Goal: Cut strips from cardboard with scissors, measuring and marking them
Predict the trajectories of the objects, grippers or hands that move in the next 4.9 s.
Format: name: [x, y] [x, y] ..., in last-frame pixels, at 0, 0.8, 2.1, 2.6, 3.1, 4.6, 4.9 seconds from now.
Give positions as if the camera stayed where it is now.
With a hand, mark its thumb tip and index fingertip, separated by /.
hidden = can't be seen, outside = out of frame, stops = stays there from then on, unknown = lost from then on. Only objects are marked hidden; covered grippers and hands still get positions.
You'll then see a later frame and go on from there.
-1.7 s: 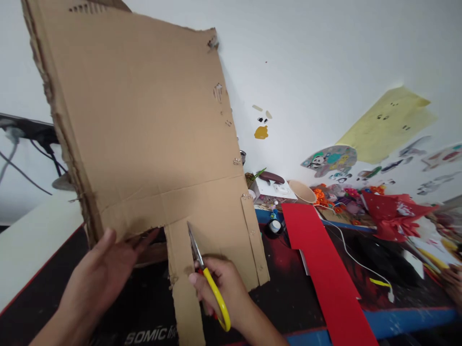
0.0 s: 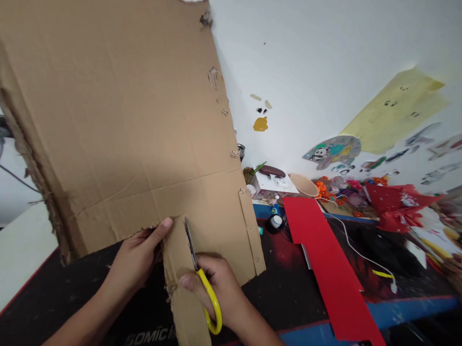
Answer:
large cardboard sheet: [130, 130] [132, 128] [137, 133] [134, 134] [135, 136] [150, 142] [159, 147]
left hand: [177, 218]/[172, 230] [177, 215]/[175, 226] [178, 217]/[172, 239] [188, 226]/[189, 240] [189, 229]/[188, 243] [185, 230]/[187, 244] [192, 236]/[190, 246]
right hand: [172, 285]/[182, 288] [177, 274]/[195, 284] [185, 266]/[197, 278] [174, 291]/[189, 282] [171, 282]/[181, 283] [158, 306]/[175, 289] [152, 305]/[169, 291]

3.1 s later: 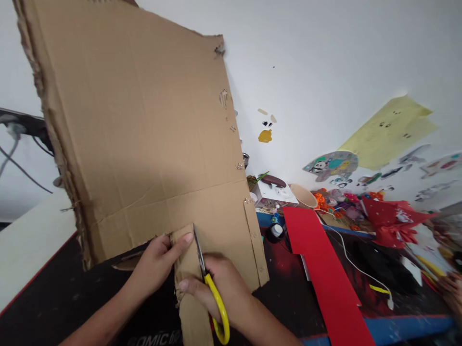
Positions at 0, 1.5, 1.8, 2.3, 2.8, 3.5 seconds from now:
large cardboard sheet: [152, 144] [164, 150] [173, 155] [168, 150] [166, 151] [175, 151]
yellow and red scissors: [206, 277] [204, 280] [202, 281] [207, 272] [207, 275] [219, 295]
cardboard strip: [191, 288] [185, 287] [184, 288] [191, 290] [190, 292] [164, 288]
right hand: [178, 287]/[187, 289] [169, 310]/[181, 295] [162, 308]/[176, 296] [180, 270]/[191, 287] [180, 273]/[195, 290] [190, 311]/[203, 314]

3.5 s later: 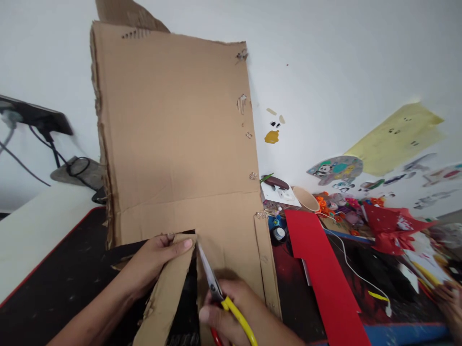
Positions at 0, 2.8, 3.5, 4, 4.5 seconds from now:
large cardboard sheet: [180, 149] hidden [332, 185] [314, 232] [301, 261]
yellow and red scissors: [222, 301] [216, 330] [227, 317] [217, 315] [215, 313]
cardboard strip: [166, 293] [140, 280] stops
right hand: [193, 319]/[205, 320] outside/[199, 344] [207, 335]/[207, 329] [202, 320]/[199, 299] [200, 318]/[198, 298]

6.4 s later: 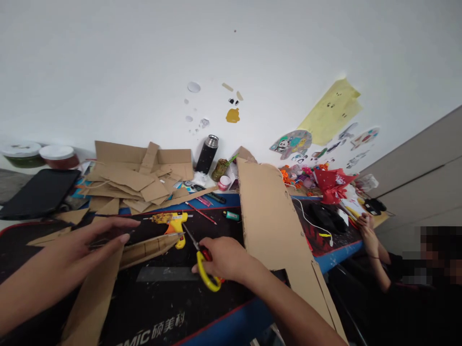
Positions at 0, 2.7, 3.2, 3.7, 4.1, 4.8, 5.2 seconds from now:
large cardboard sheet: [271, 221] outside outside outside [363, 342] hidden hidden
yellow and red scissors: [199, 254] [199, 276] stops
left hand: [131, 235]/[139, 225] outside unknown

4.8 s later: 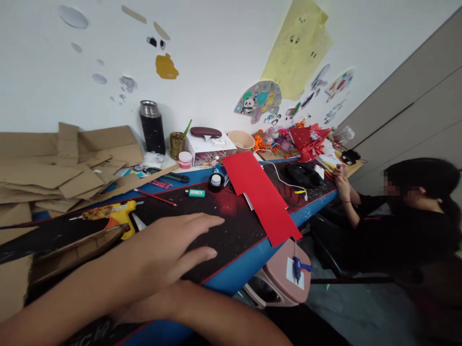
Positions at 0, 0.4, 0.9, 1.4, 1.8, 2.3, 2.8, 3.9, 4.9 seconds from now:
yellow and red scissors: [140, 225] [140, 225] [140, 225] [140, 225] [140, 225] [140, 225] [140, 225] [140, 225] [131, 254]
cardboard strip: [13, 288] [13, 288] [13, 288] hidden hidden outside outside outside hidden

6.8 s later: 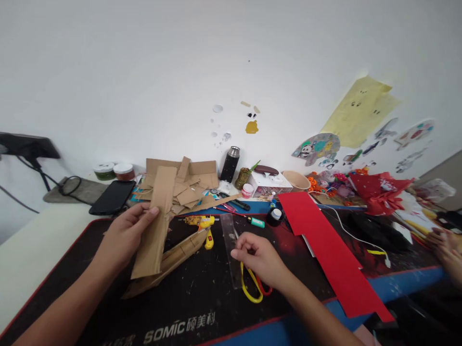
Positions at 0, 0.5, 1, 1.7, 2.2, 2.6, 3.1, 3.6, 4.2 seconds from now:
cardboard strip: [155, 223] [170, 243] [159, 243] [168, 241] stops
clear plastic ruler: [232, 250] [199, 248] [198, 230] [202, 211] stops
left hand: [166, 208]/[159, 214] [183, 224]/[182, 220] [173, 211]/[170, 223] [180, 214]/[174, 222] [180, 215]/[173, 223] stops
right hand: [227, 252]/[238, 255] [189, 246]/[201, 245] [200, 227]/[200, 235] [222, 209]/[224, 220] stops

